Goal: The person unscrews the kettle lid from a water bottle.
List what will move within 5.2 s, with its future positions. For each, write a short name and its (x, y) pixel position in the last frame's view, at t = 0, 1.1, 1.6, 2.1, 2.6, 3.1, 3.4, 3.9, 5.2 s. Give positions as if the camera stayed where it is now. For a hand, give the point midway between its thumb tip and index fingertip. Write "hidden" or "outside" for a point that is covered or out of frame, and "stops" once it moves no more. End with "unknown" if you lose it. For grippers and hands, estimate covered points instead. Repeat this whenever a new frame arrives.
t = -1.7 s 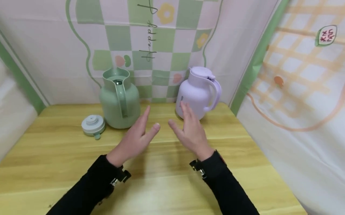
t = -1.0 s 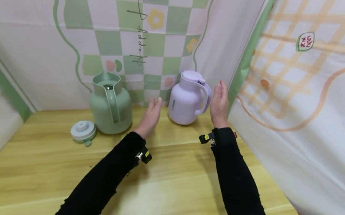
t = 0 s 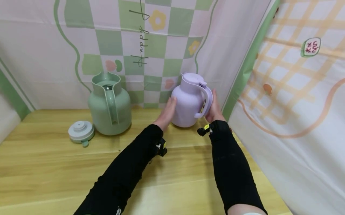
purple kettle: (189, 102) (184, 105) (180, 109) (175, 111) (171, 112) (168, 114) (165, 115) (159, 118) (149, 130)
purple kettle lid: (194, 78) (189, 81) (186, 84) (181, 86) (177, 87) (173, 88) (170, 89) (165, 92) (155, 101)
left hand: (179, 96) (176, 99) (174, 100) (168, 104) (171, 108) (170, 109) (167, 110) (163, 113) (154, 124)
right hand: (214, 89) (204, 91) (202, 91) (199, 95) (189, 100) (185, 112) (182, 112) (178, 115) (171, 125)

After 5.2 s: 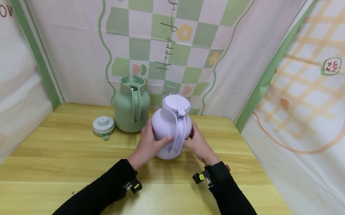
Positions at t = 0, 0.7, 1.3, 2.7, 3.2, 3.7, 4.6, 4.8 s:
purple kettle: (171, 128) (171, 129) (171, 130) (171, 130) (170, 130) (169, 132) stops
left hand: (173, 125) (172, 127) (170, 126) (170, 129) (167, 130) (161, 113) (194, 113) (194, 113)
right hand: (188, 128) (188, 129) (195, 125) (176, 135) (177, 138) (177, 140) (178, 142) (178, 142)

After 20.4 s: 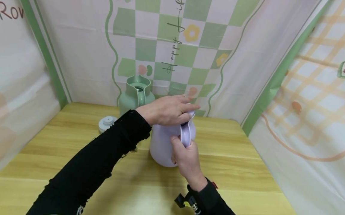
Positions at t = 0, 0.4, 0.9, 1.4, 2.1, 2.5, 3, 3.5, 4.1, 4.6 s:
left hand: (202, 110) (202, 110) (203, 109) (203, 109) (205, 103) (202, 110) (203, 108) (200, 108) (197, 112) (197, 111)

